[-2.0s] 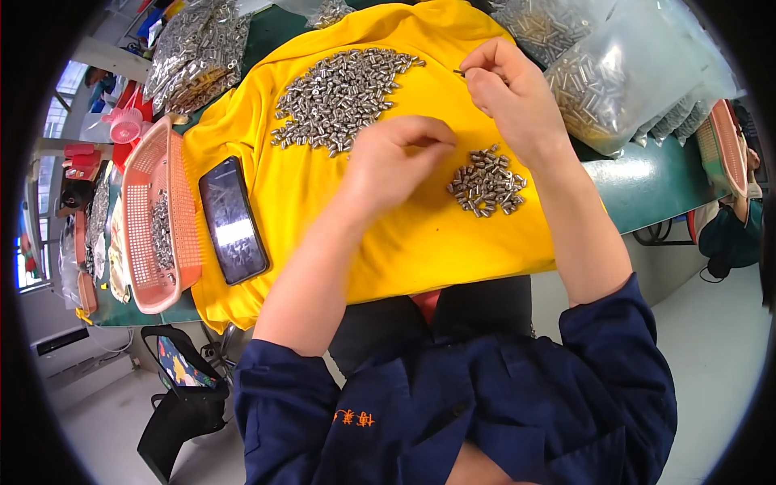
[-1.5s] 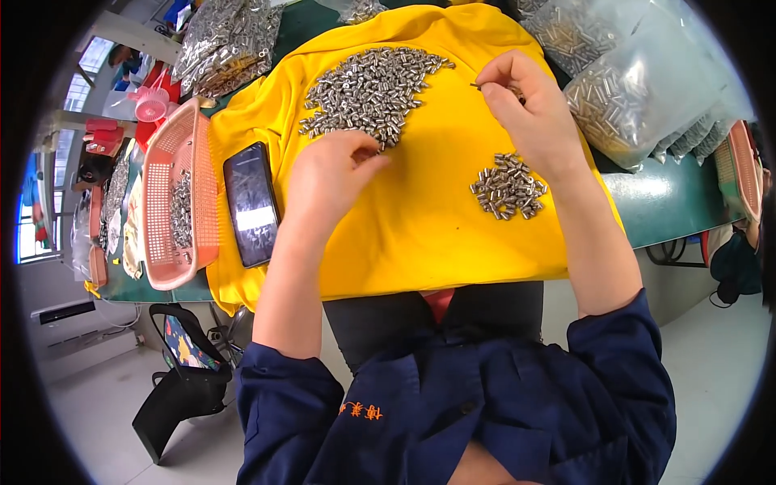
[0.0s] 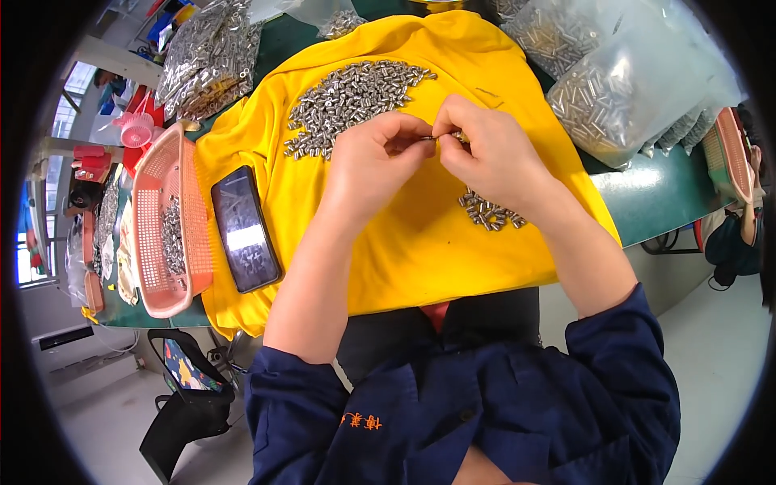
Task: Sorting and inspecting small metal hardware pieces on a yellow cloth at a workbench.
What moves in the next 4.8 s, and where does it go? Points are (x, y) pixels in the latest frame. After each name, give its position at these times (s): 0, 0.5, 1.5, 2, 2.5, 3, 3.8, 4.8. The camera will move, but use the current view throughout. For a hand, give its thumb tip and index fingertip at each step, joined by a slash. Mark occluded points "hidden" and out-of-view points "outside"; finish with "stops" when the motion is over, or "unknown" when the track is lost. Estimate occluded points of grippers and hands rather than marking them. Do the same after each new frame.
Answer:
thin metal gauge pin: (433, 138) (463, 106) (441, 133) (449, 113) (475, 84) (462, 92) (451, 108) (452, 130)
small silver metal cap: (427, 138) (429, 137) (433, 134) (408, 120) hidden hidden hidden hidden
left hand: (425, 142)/(428, 133) (405, 142)/(405, 134) (418, 136)/(420, 123) (401, 123)/(401, 113) (370, 149)/(377, 133) (356, 161)/(365, 154) (388, 155)/(392, 145) (435, 136)/(437, 124)
right hand: (447, 138)/(449, 132) (470, 112)/(468, 108) (454, 131)/(453, 125) (466, 110)/(463, 103) (485, 90)/(484, 83) (476, 96)/(475, 89) (467, 110)/(464, 100) (467, 130)/(463, 124)

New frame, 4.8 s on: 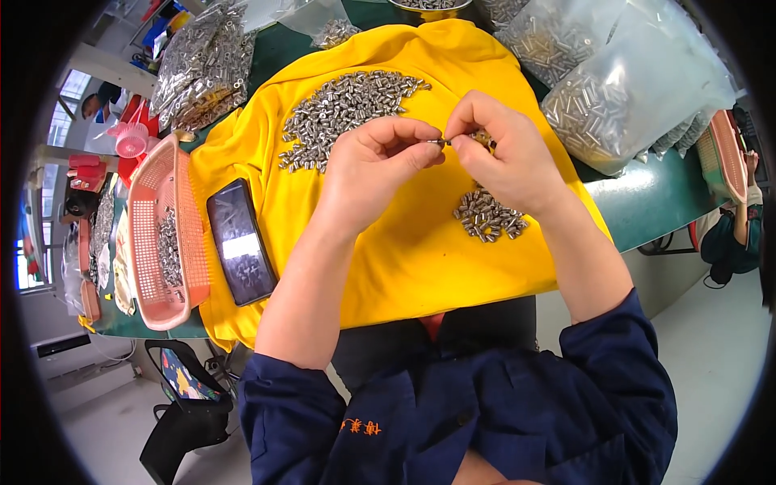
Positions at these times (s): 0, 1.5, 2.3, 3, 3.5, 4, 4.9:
thin metal gauge pin: (447, 142) (447, 138) (453, 128) (441, 141) (487, 104) (445, 144) (494, 94)
small silver metal cap: (438, 143) (438, 138) (421, 126) (436, 141) (434, 144) (433, 146) (375, 138)
left hand: (431, 148)/(433, 135) (424, 139)/(429, 127) (414, 131)/(415, 120) (426, 140)/(428, 131) (372, 124)/(371, 113) (414, 144)/(420, 131) (364, 124)/(364, 118)
right hand: (463, 142)/(459, 136) (459, 135)/(458, 128) (469, 128)/(471, 122) (453, 139)/(455, 131) (486, 121)/(489, 112) (457, 144)/(457, 133) (503, 103)/(505, 95)

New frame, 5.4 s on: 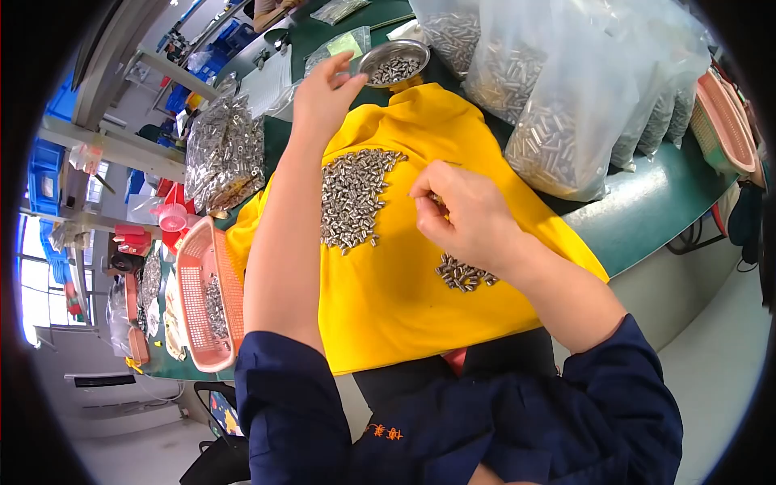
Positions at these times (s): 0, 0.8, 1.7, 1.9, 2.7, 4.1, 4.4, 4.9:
thin metal gauge pin: (426, 175) (408, 191) (418, 204) (419, 209) (421, 190) (421, 203) (430, 171) (428, 167)
small silver metal cap: hidden (377, 236) (415, 204) (418, 207) (406, 196) (418, 203) (405, 196) hidden
left hand: (360, 80)/(348, 59) (372, 238)/(378, 230) (407, 209)/(410, 197) (411, 210)/(413, 200) (398, 202)/(402, 187) (405, 207)/(408, 198) (408, 209)/(408, 199) (370, 226)/(373, 215)
right hand: (421, 202)/(423, 194) (419, 195)/(421, 186) (426, 201)/(423, 195) (427, 206)/(426, 200) (433, 188)/(432, 182) (427, 203)/(428, 196) (434, 174)/(433, 174) (437, 166)/(434, 162)

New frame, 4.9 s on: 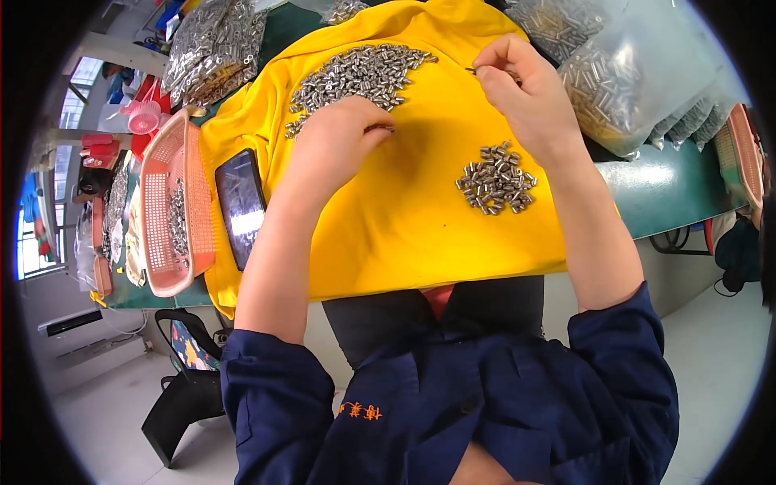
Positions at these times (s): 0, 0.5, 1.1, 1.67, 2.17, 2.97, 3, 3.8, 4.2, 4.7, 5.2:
thin metal gauge pin: (472, 69) (450, 107) (446, 116) (450, 106) (447, 114) (447, 110) (449, 105) (448, 114) (442, 118) (457, 93) (444, 104)
small silver metal cap: (390, 127) (438, 110) (433, 109) (428, 107) (440, 116) (439, 112) (440, 113) (442, 115) (437, 119) (401, 98) (433, 104)
left hand: (381, 128)/(386, 116) (428, 112)/(432, 102) (434, 120)/(438, 110) (415, 112)/(417, 96) (430, 120)/(432, 107) (422, 113)/(425, 103) (415, 110)/(417, 101) (431, 119)/(430, 106) (429, 120)/(431, 112) (386, 102)/(393, 94) (411, 103)/(421, 93)
right hand: (484, 70)/(480, 66) (464, 106)/(460, 100) (453, 116)/(458, 111) (468, 104)/(468, 95) (460, 116)/(463, 107) (463, 107)/(465, 100) (469, 101)/(471, 95) (458, 117)/(463, 107) (451, 119)/(457, 109) (473, 97)/(477, 87) (459, 108)/(459, 98)

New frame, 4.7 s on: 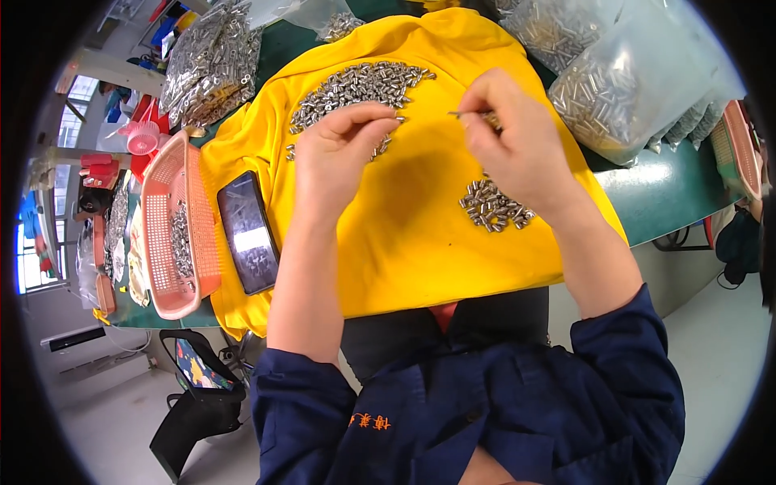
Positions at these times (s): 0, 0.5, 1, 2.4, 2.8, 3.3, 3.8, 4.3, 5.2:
thin metal gauge pin: (456, 113) (444, 126) (446, 134) (456, 109) (450, 122) (444, 137) (455, 120) (448, 131) (454, 124)
small silver metal cap: (399, 119) (432, 125) (439, 132) hidden hidden hidden hidden hidden hidden
small silver metal cap: hidden hidden hidden hidden (417, 123) (435, 137) (437, 135) (440, 133) (442, 126)
left hand: (384, 123)/(391, 115) (410, 125)/(420, 113) (422, 133)/(429, 121) (394, 150)/(394, 140) (410, 133)/(414, 122) (425, 143)/(428, 128) (408, 136)/(409, 126) (420, 135)/(429, 124) (433, 138)/(438, 126)
right hand: (472, 117)/(476, 107) (459, 129)/(458, 119) (457, 137)/(459, 126) (469, 112)/(470, 104) (464, 122)/(462, 113) (459, 138)/(458, 131) (464, 125)/(466, 118) (459, 131)/(458, 123) (466, 118)/(465, 116)

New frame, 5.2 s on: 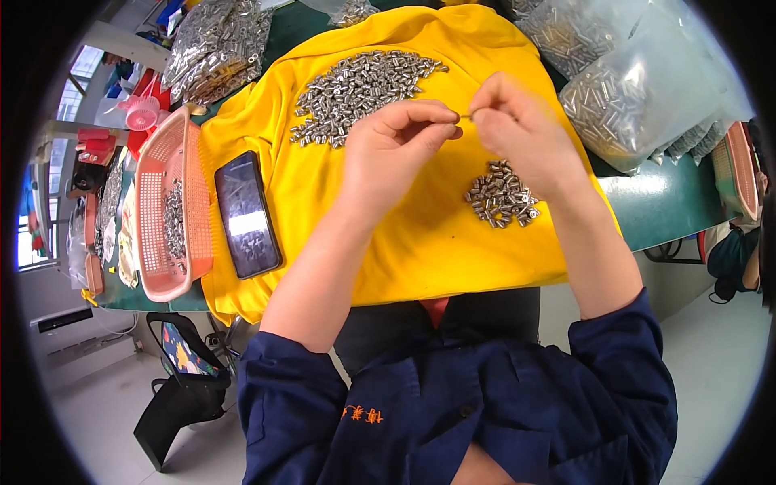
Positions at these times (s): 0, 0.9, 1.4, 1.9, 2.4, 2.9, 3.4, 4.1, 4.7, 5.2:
thin metal gauge pin: (468, 116) (474, 94) (469, 101) (461, 122) (457, 131) (462, 115) (463, 122) (471, 113) (500, 80) (472, 111)
left hand: (446, 128)/(452, 117) (395, 128)/(385, 122) (407, 125)/(401, 119) (434, 123)/(440, 109) (443, 133)/(446, 125) (435, 123)/(441, 109) (437, 121)/(442, 109) (444, 131)/(447, 124) (442, 65)/(441, 60) (439, 120)/(439, 108)
right hand: (481, 112)/(480, 110) (486, 96)/(484, 91) (482, 102)/(480, 97) (476, 123)/(472, 116) (467, 131)/(467, 126) (477, 117)/(478, 112) (476, 123)/(474, 117) (482, 113)/(480, 105) (512, 84)/(512, 80) (488, 110)/(486, 104)

